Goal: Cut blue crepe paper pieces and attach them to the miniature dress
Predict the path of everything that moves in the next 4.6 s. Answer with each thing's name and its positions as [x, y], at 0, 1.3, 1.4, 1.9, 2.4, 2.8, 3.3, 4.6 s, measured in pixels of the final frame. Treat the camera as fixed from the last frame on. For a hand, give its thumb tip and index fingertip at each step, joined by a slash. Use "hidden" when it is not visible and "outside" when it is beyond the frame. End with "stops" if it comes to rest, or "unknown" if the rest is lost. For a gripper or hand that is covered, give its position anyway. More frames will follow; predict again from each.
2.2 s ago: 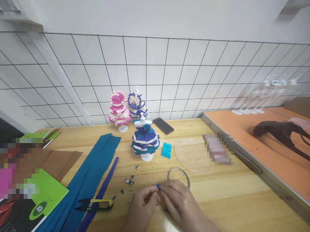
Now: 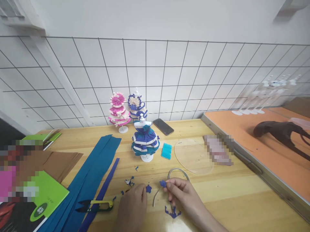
blue paper flower: [163, 184] [151, 184] [148, 181] [151, 178] [155, 185] stops
thin roll of double-sided tape: [178, 179] [178, 179] [178, 179] [176, 179] [173, 176] [172, 173] [180, 181] [180, 179]
left hand: [143, 188]/[147, 193] [154, 184]/[153, 192] [152, 182]/[151, 188] [156, 186]/[150, 177] [153, 183]/[150, 179] [163, 196]/[165, 205] [174, 206]/[173, 213] [174, 206]/[174, 210]
right hand: [166, 182]/[165, 191] [172, 187]/[166, 188] [177, 181]/[174, 187] [179, 190]/[179, 197] [177, 188]/[177, 196] [174, 187]/[173, 192] [185, 192]/[177, 185] [175, 195]/[177, 207]

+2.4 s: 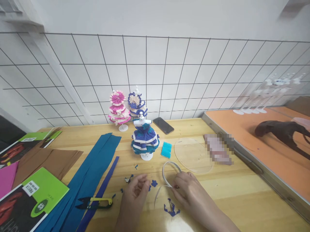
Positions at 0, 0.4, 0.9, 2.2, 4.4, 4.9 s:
thin roll of double-sided tape: [172, 175] [171, 172] [179, 180] [180, 178] [180, 182] [182, 181]
yellow and black thread snips: [94, 203] [94, 203] [94, 203] [94, 203] [94, 203] [123, 201]
left hand: [152, 182]/[149, 177] [162, 194]/[164, 203] [173, 204]/[172, 211] [173, 204]/[173, 208] [169, 196]/[166, 193] [169, 200]/[165, 192]
right hand: [176, 187]/[176, 194] [173, 186]/[172, 191] [184, 191]/[176, 184] [175, 193]/[176, 205] [109, 219]/outside [90, 224]/[87, 226]

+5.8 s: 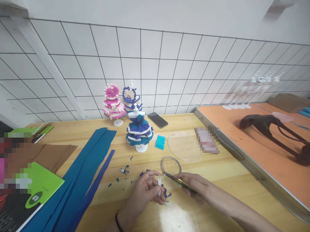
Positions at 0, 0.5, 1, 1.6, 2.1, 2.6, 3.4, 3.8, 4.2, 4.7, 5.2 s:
thin roll of double-sided tape: [171, 167] [171, 167] [171, 168] [175, 167] [175, 167] [175, 167] [175, 167] [178, 166] [178, 166] [174, 163] [173, 164]
yellow and black thread snips: [180, 182] [174, 183] [173, 183] [174, 183] [185, 179] [186, 178] [187, 201] stops
small piece of white tape: hidden hidden [161, 181] [161, 175] [154, 165] [150, 163] [131, 160] [128, 160] [135, 161] [141, 162] [147, 165]
left hand: [163, 186]/[159, 176] [164, 190]/[161, 178] [166, 193]/[163, 181] [166, 193]/[162, 177] [162, 187]/[153, 165] [160, 182]/[149, 163] [139, 170]/[130, 160] [136, 169]/[128, 160] [142, 169]/[135, 162] [149, 173]/[142, 163] [153, 177]/[148, 167]
right hand: [185, 180]/[174, 183] [176, 183]/[174, 190] [175, 182]/[177, 191] [175, 184]/[172, 188] [181, 181]/[177, 179] [185, 180]/[179, 177] [176, 182]/[171, 182] [160, 168]/[155, 170] [163, 174]/[158, 178] [159, 177]/[156, 183] [167, 171]/[159, 166]

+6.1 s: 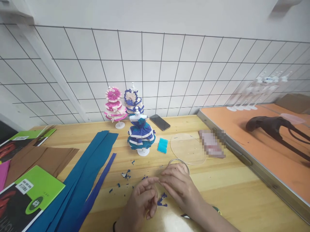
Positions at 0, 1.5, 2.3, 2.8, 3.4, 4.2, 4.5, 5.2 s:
small piece of white tape: [159, 180] [159, 179] [159, 177] [161, 180] [162, 190] [164, 190] [163, 187] [142, 157]
left hand: [157, 191]/[160, 183] [156, 190]/[161, 183] [153, 186]/[159, 180] [155, 190]/[161, 181] [161, 199]/[168, 193] [159, 196]/[164, 193] [158, 193]/[163, 189] [139, 160]/[143, 156]
right hand: [165, 182]/[160, 181] [165, 184]/[158, 179] [164, 183]/[157, 178] [165, 185]/[160, 177] [162, 192]/[164, 192] [164, 192]/[163, 192] [165, 188]/[165, 190] [167, 180]/[166, 185]

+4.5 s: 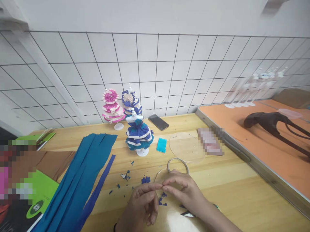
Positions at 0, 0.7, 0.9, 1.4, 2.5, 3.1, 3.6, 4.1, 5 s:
small piece of white tape: [162, 186] [141, 157] [138, 149] [138, 147] [141, 144] [138, 140] [138, 142] [138, 141] [137, 137]
left hand: [156, 193]/[161, 188] [137, 161]/[141, 157] [137, 151]/[139, 149] [138, 146]/[137, 152] [137, 147]/[138, 150] [137, 147]/[141, 150] [130, 138]/[132, 145] [136, 137]/[135, 144] [136, 138]/[137, 143]
right hand: [164, 187]/[163, 189] [165, 179]/[164, 185] [162, 182]/[163, 186] [149, 162]/[150, 163] [143, 145]/[143, 145] [141, 140]/[141, 140] [143, 142]/[142, 143] [142, 143]/[141, 143] [140, 141]/[138, 136]

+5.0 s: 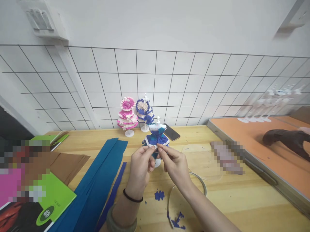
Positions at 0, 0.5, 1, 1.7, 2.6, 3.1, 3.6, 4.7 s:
blue paper flower: [162, 195] [162, 195] [162, 195] [162, 195] [162, 195] [162, 195] [162, 198] [165, 149]
small piece of white tape: [156, 146] [155, 147] [156, 147] [156, 148] [156, 153] [156, 153] [156, 153] [158, 149]
left hand: [156, 146]/[156, 152] [155, 146]/[154, 154] [156, 146]/[153, 148] [156, 147]/[150, 147] stops
right hand: [160, 150]/[156, 145] [160, 154]/[155, 145] [159, 156]/[156, 145] [161, 155]/[157, 147] [167, 159]/[164, 159] [170, 193]/[158, 186] [168, 192]/[158, 175] [167, 149]/[171, 134]

